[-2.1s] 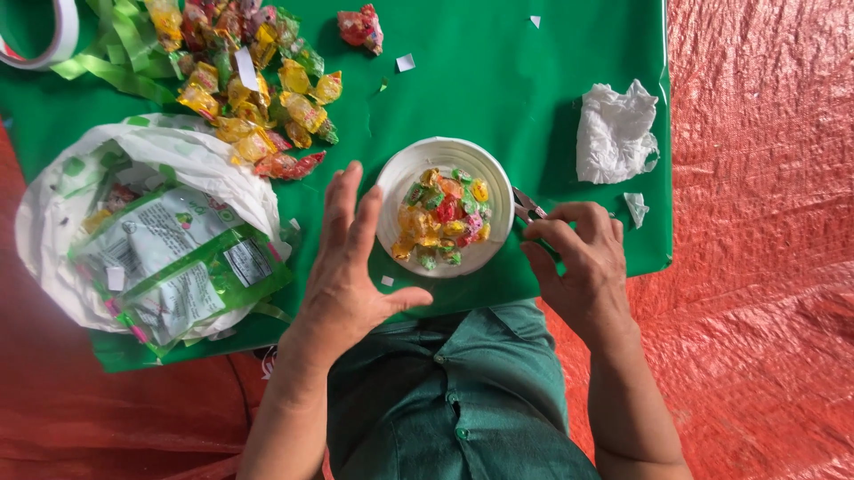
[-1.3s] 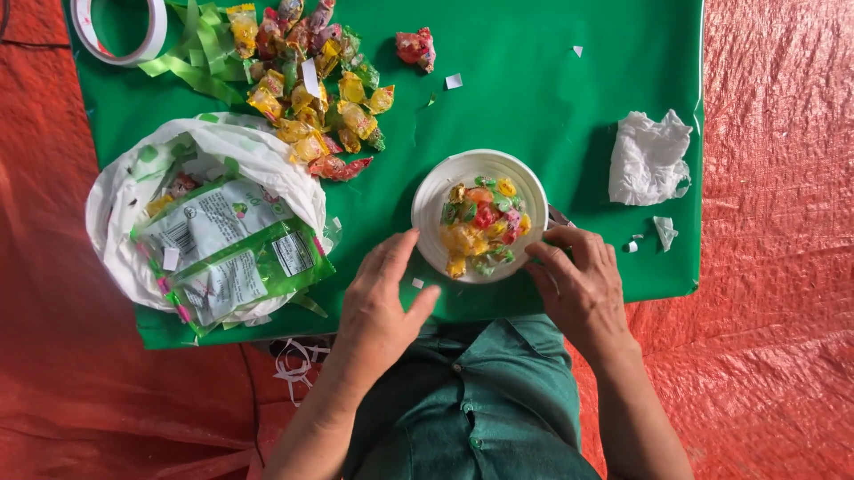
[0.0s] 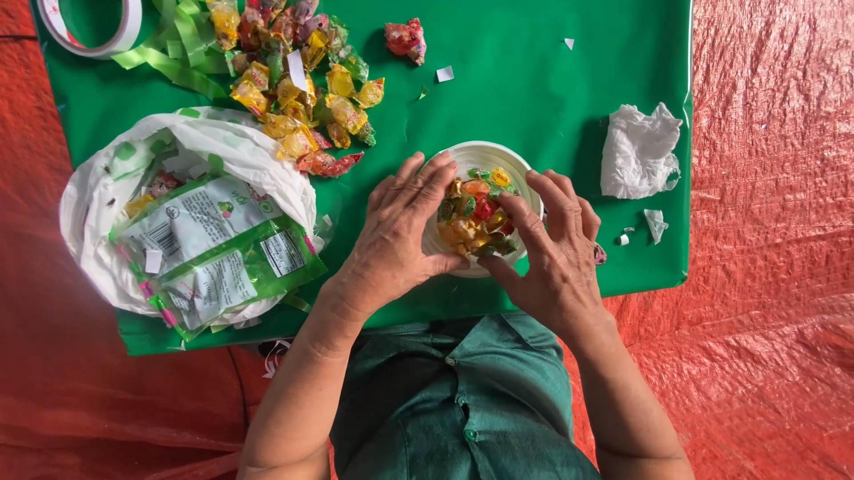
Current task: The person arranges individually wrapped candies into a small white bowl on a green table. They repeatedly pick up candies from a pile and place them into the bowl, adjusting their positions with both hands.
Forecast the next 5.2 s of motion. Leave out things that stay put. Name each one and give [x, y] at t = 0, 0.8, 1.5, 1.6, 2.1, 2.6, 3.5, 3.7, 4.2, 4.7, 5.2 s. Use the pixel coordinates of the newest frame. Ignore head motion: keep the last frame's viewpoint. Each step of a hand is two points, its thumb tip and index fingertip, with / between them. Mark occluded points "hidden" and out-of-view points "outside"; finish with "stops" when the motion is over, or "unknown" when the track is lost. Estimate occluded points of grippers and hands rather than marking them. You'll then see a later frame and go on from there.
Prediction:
yellow wrapped candy: [296, 143] [296, 143] [296, 143] [296, 143] [292, 147] [335, 202] [574, 280] [560, 246] [529, 220] [521, 219] [518, 219]
left hand: [473, 270]/[456, 166] [482, 255]/[465, 169] [491, 251]/[468, 160] [496, 257]/[462, 158] [287, 152]/[270, 144] [328, 220]/[323, 216] [553, 290]/[532, 249] [537, 235]/[557, 173] [524, 235]/[511, 160] [487, 258]/[442, 162] [490, 248]/[433, 153]
right hand: [484, 253]/[504, 194] [477, 251]/[495, 197] [490, 251]/[501, 192] [490, 250]/[501, 187] [535, 250]/[548, 197] [560, 311]/[550, 287] [578, 285]/[586, 266] [560, 255]/[569, 237] [534, 224]/[545, 208] [524, 220]/[537, 207] [522, 228]/[540, 201]

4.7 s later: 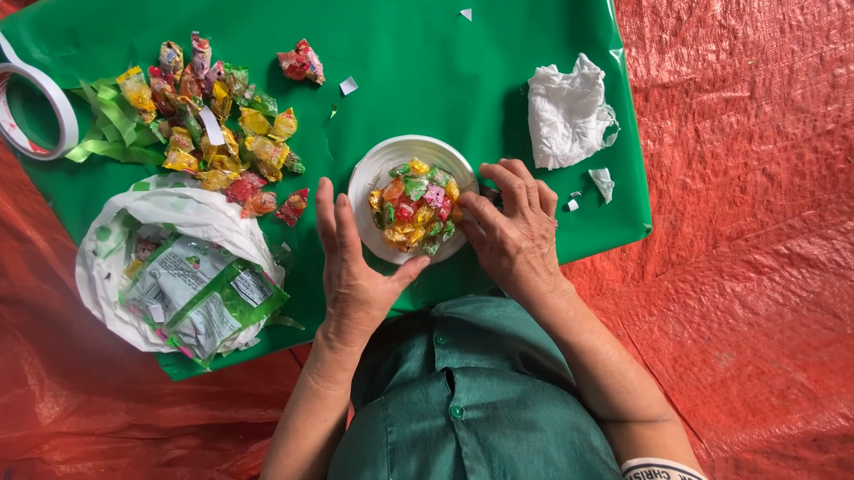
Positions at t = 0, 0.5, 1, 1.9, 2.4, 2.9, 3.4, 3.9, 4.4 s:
green wrapped candy: [263, 104] [263, 104] [263, 104] [263, 104] [263, 104] [250, 100] [242, 150] [455, 362] [508, 277]
left hand: [430, 255]/[343, 194] [431, 245]/[343, 180] [436, 249]/[350, 178] [434, 247]/[353, 179] [226, 187]/[229, 173] [244, 109]/[239, 102] [236, 163]/[232, 135] [449, 362]/[445, 353] [333, 239]/[331, 209]
right hand: [457, 214]/[462, 201] [458, 220]/[464, 195] [458, 212]/[468, 207] [477, 223]/[477, 217] [520, 235]/[505, 236] [524, 239]/[498, 239] [523, 237]/[500, 243] [472, 364]/[453, 350] [512, 285]/[503, 275]

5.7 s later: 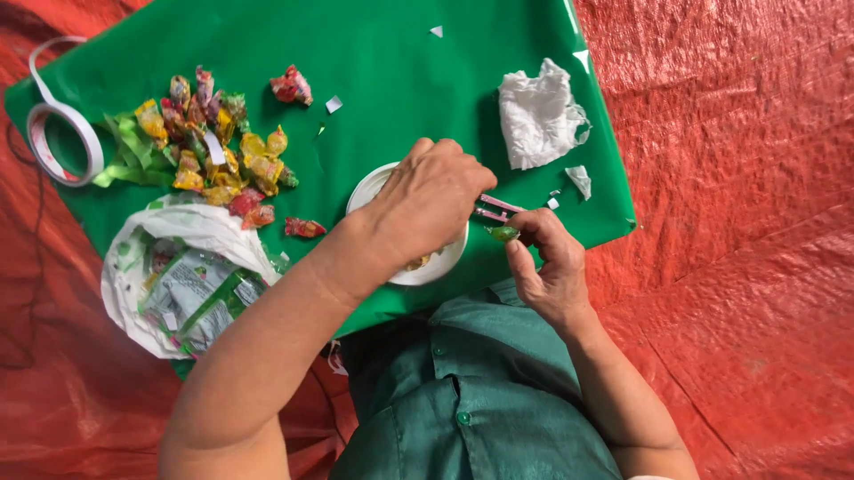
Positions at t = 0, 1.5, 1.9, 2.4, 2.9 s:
green wrapped candy: [503, 233] [441, 209] [439, 206] [447, 211] [450, 218]
left hand: [463, 190]/[471, 200] [437, 216]/[431, 203] [427, 213]/[428, 206] [425, 212]/[426, 204] [413, 207]/[435, 198]
right hand: [512, 237]/[507, 231] [442, 213]/[454, 213] [454, 219]/[453, 205] [451, 215]/[456, 206] [462, 224]/[462, 214]

